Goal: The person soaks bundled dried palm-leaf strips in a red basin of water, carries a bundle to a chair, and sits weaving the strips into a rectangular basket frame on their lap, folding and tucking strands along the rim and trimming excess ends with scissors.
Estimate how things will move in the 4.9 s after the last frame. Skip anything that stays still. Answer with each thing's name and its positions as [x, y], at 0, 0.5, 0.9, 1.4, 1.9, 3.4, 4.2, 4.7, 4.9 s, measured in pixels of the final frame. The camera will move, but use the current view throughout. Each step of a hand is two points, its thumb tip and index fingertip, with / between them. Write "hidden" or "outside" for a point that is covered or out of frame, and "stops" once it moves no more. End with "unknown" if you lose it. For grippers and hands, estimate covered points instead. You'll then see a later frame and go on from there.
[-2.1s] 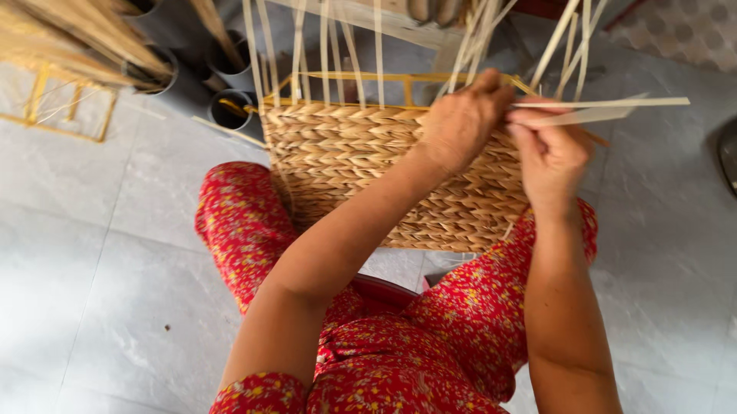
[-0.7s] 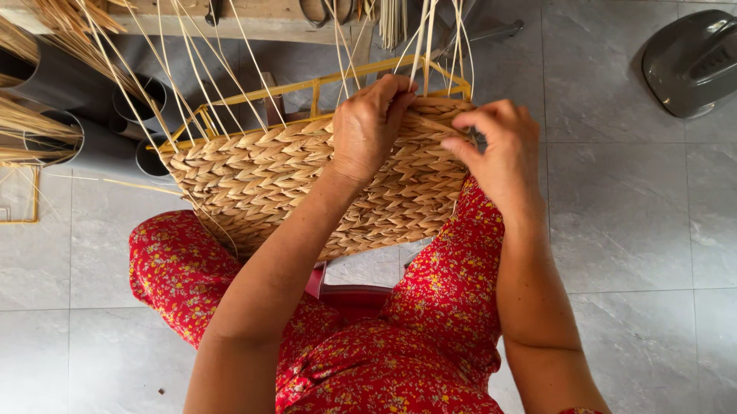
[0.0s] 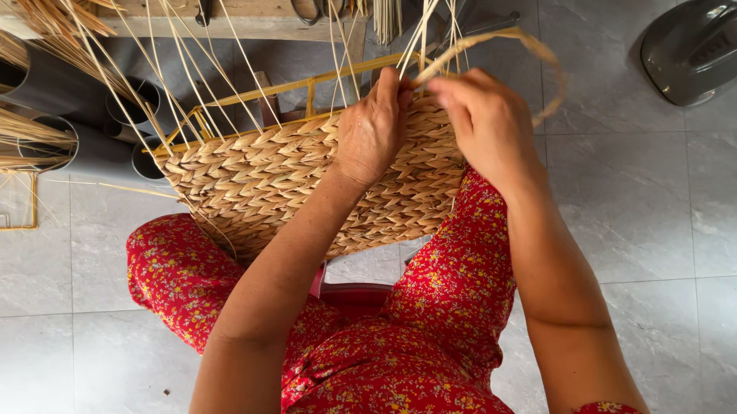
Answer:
long dried palm-leaf strip: [541, 52] [530, 56] [494, 105] [484, 105] [497, 105] [486, 100] [543, 120] [636, 79] [583, 94]
left hand: [408, 90]/[398, 89] [406, 86]/[399, 81] [420, 92]/[417, 89] [412, 100]/[408, 92] [408, 92]/[395, 72] [451, 86]/[450, 80] [447, 84]/[440, 78] [459, 106]/[454, 96] [454, 117]/[460, 101]
right hand: [444, 97]/[436, 84] [496, 61]/[489, 64] [475, 101]/[478, 73] [481, 113]/[478, 102] [508, 102]/[511, 88] [477, 95]/[480, 91] [532, 120]/[543, 101] [672, 61]/[672, 45] [527, 86]/[532, 79]

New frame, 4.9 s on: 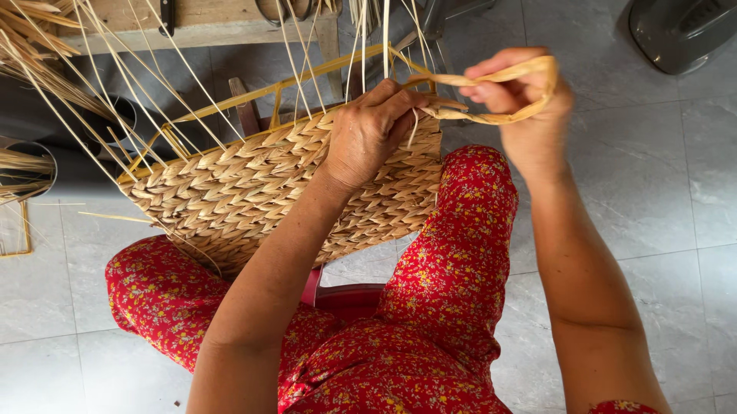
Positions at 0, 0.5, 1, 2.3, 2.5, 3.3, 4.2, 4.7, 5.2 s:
long dried palm-leaf strip: [547, 80] [495, 105] [482, 109] [447, 95] [468, 94] [485, 81] [474, 62] [500, 50] [502, 42]
left hand: [419, 113]/[423, 97] [420, 117]/[420, 103] [418, 118]/[419, 103] [418, 118]/[416, 105] [418, 116]/[414, 108] [417, 117]/[417, 108] [429, 122]/[409, 108] [423, 91]/[412, 68] [431, 81]/[425, 81]
right hand: [490, 76]/[494, 68] [455, 93]/[466, 90] [447, 93]/[458, 86] [458, 83]/[431, 55] [450, 91]/[442, 75] [438, 84]/[430, 76] [507, 27]/[508, 33] outside/[577, 5] outside

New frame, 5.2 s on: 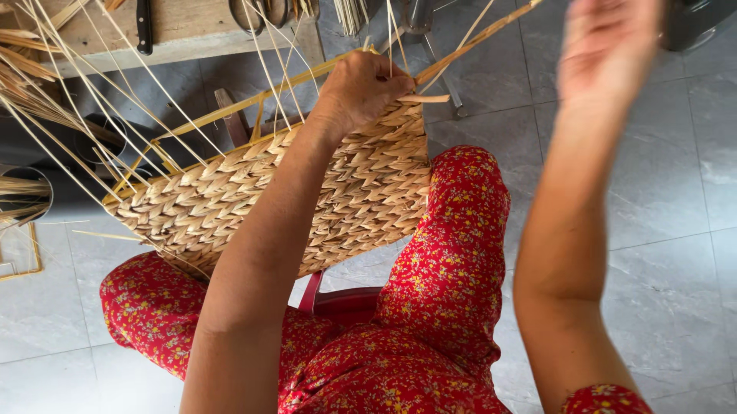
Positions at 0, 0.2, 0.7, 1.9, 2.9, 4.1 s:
long dried palm-leaf strip: [478, 38] [470, 48] [446, 28] [482, 86] [449, 82] [403, 81]
left hand: [408, 82]/[403, 82] [407, 82]/[402, 82] [402, 82]/[399, 87] [411, 99]/[408, 93] [392, 77]/[405, 84] [403, 92]/[407, 91]
right hand: outside [458, 58]/[442, 74] [434, 57]/[434, 68] [504, 92]/[509, 84] [440, 108]/[446, 105] [429, 81]/[427, 65]

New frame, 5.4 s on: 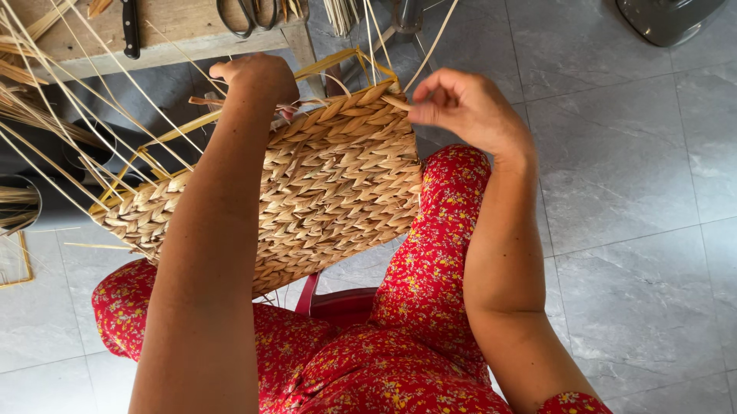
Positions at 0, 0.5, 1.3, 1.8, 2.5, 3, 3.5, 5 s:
long dried palm-leaf strip: [271, 103] [260, 91] [309, 91] [276, 101] [288, 91] [287, 92] [290, 92] [308, 70]
left hand: [285, 115]/[274, 91] [274, 87]/[265, 70] [377, 123]/[385, 76] [383, 118]/[388, 81] [383, 93]/[383, 77] [393, 85]/[381, 81] [390, 84]/[386, 77] [384, 92]/[372, 85]
right hand: [414, 109]/[417, 103] [412, 78]/[412, 78] [408, 73]/[410, 70] [410, 86]/[400, 84] [410, 86]/[400, 86] [411, 84]/[402, 83] [409, 83]/[400, 82] [404, 83]/[407, 81]

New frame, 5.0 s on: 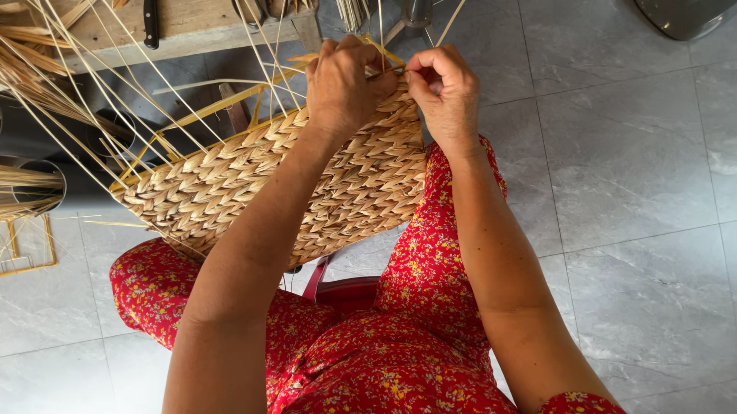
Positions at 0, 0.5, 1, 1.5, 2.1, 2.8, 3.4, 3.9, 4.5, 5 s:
long dried palm-leaf strip: [317, 59] [347, 51] [357, 46] hidden hidden hidden hidden hidden hidden hidden
left hand: [390, 80]/[378, 73] [395, 77]/[382, 74] [383, 81]/[378, 88] [367, 83]/[386, 81] [376, 85]/[387, 77] [387, 82]/[396, 70] [394, 79]/[399, 76] [399, 77]/[404, 78] [386, 61]/[394, 63] [396, 85]/[380, 79]
right hand: [409, 70]/[412, 68] [406, 73]/[408, 66] [402, 77]/[400, 75] [408, 88]/[407, 86] [401, 79]/[407, 67] [398, 73]/[401, 51] [399, 82]/[410, 57] [415, 88]/[418, 73] [412, 80]/[412, 73] [413, 71]/[414, 63]

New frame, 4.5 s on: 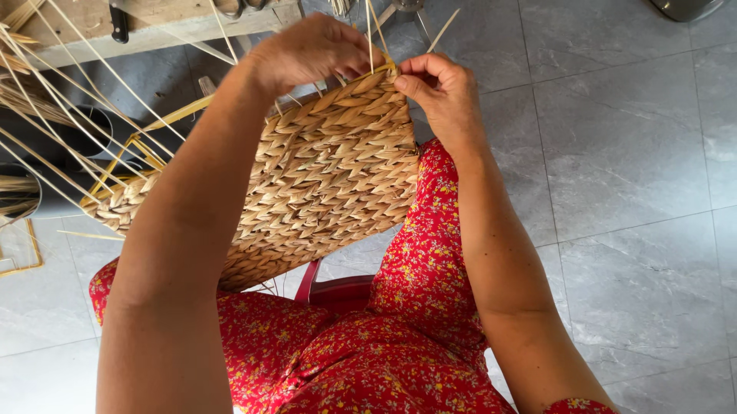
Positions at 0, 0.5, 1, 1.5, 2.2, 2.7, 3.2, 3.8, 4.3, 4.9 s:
woven rectangular basket with yellow frame: [267, 179] [265, 179] [265, 180] [255, 192] [254, 188] [266, 179] [255, 183] [235, 181] [251, 182] [269, 182]
large metal scissors: [240, 7] [240, 7] [240, 7] [240, 7] [240, 7] [240, 7] [240, 7] outside outside outside
left hand: [372, 59]/[381, 60] [383, 86]/[366, 78] [374, 60]/[349, 32] [133, 209]/[104, 207] [60, 232]/[56, 221] [102, 182]/[143, 178] [101, 196]/[138, 185] [105, 196]/[143, 190] [116, 192]/[148, 184] [101, 189]/[132, 181]
right hand: [400, 79]/[400, 71] [401, 69]/[402, 60] [403, 76]/[405, 64] [346, 82]/[350, 70] [312, 99]/[317, 84] [295, 96]/[310, 89] outside [211, 5]/outside unknown

